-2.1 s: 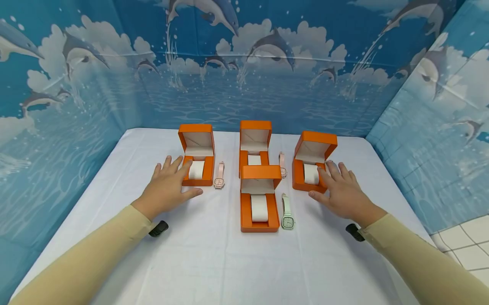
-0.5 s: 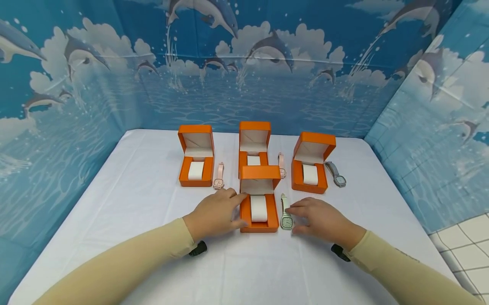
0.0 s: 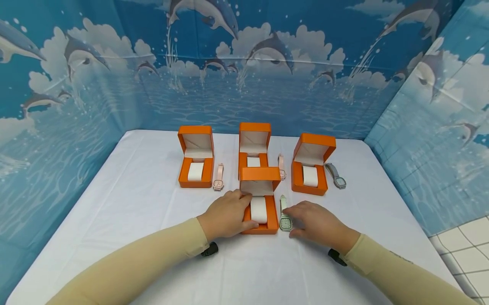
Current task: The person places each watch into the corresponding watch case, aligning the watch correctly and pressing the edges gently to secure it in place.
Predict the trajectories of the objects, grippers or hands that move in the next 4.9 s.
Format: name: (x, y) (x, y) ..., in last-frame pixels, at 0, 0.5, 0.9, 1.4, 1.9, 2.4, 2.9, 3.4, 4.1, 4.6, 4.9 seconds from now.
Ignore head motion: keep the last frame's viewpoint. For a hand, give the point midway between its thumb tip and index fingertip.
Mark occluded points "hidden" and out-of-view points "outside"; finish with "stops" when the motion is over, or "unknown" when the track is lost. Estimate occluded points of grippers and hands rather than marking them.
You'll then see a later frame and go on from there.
pale green wristwatch: (285, 222) (284, 222) (284, 222) (285, 222) (285, 222) (289, 215) (299, 197) (288, 182) (279, 181) (278, 180) (275, 181)
white watch cushion: (258, 210) (259, 212) (259, 212) (259, 212) (259, 210) (259, 209) (254, 197) (256, 176) (263, 176) stops
left hand: (261, 210) (263, 211) (263, 213) (264, 212) (264, 209) (265, 210) (258, 197) (260, 175) (268, 174) stops
right hand: (294, 225) (292, 224) (293, 225) (293, 224) (293, 223) (296, 217) (306, 199) (297, 185) (287, 182) stops

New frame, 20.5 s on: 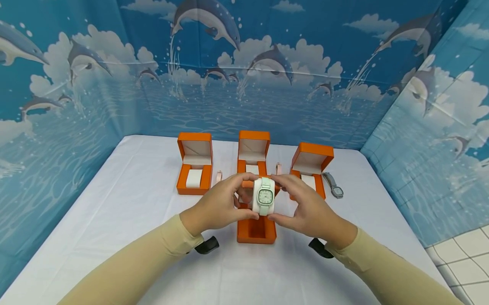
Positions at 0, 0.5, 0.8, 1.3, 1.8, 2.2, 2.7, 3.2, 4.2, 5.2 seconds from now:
pale green wristwatch: (264, 197) (263, 205) (263, 208) (261, 211) (260, 213) (259, 214) stops
white watch cushion: (263, 197) (261, 205) (261, 208) (260, 212) (259, 214) (258, 215) (257, 216) (257, 217) stops
left hand: (266, 196) (265, 205) (264, 208) (263, 212) (262, 215) (261, 217) stops
right hand: (276, 197) (274, 206) (273, 208) (271, 211) (270, 215) (269, 216) (268, 217) stops

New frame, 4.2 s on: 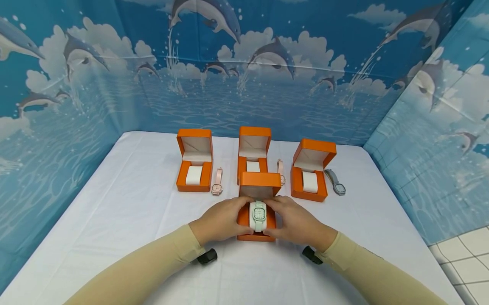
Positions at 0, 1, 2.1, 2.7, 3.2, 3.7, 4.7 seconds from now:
left hand: (261, 216) (260, 218) (260, 219) (260, 219) (260, 219) (260, 219) (248, 200)
right hand: (270, 217) (270, 218) (269, 218) (269, 218) (269, 218) (270, 218) (288, 205)

